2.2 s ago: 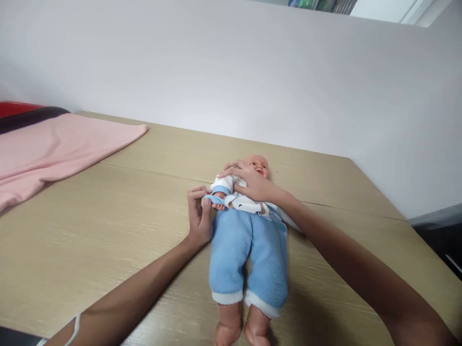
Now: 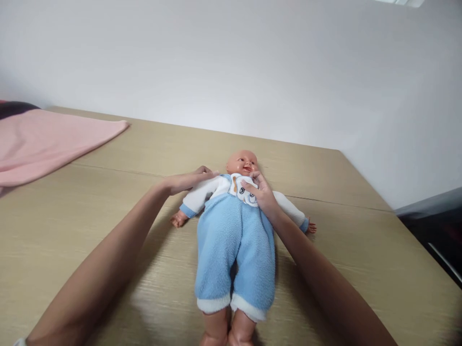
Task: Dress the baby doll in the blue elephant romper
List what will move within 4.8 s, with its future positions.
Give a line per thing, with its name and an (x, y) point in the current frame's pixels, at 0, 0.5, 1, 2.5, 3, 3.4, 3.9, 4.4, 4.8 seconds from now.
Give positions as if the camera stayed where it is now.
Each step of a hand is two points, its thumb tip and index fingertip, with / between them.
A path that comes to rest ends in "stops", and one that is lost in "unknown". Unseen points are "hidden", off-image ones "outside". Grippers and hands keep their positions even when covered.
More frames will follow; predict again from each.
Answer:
baby doll: (239, 196) (240, 196) (240, 199) (238, 204) stops
blue elephant romper: (238, 227) (242, 227) (240, 227) (238, 230) (238, 230) (238, 231) (237, 232) (238, 238) (240, 235)
left hand: (219, 176)/(215, 179) (210, 193)/(215, 184) (208, 182)/(208, 175) (264, 190)/(260, 191) (262, 183)/(261, 181) (259, 181)/(262, 178) (251, 183)/(258, 176) (277, 223)/(271, 215) (272, 196)/(272, 191)
right hand: (239, 181)/(250, 179) (250, 187)/(254, 187) (295, 226)/(296, 210) (278, 196)/(277, 204) unknown

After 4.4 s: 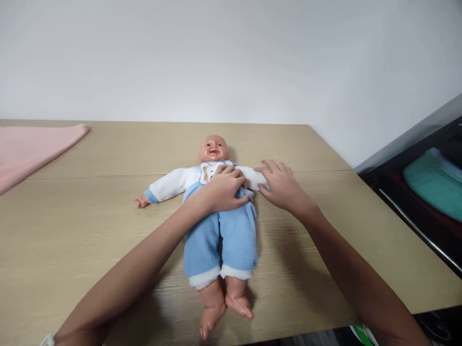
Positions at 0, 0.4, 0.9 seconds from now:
left hand: (252, 196)/(246, 190) (245, 173)/(244, 168) (236, 187)/(233, 168)
right hand: (261, 183)/(255, 171) (265, 192)/(268, 176) (265, 184)/(277, 168)

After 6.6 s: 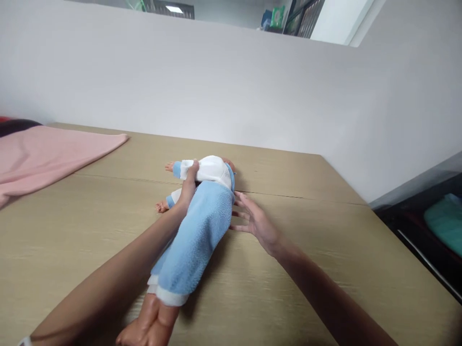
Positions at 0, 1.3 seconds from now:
right hand: (240, 191)/(230, 191) (262, 205)/(259, 213)

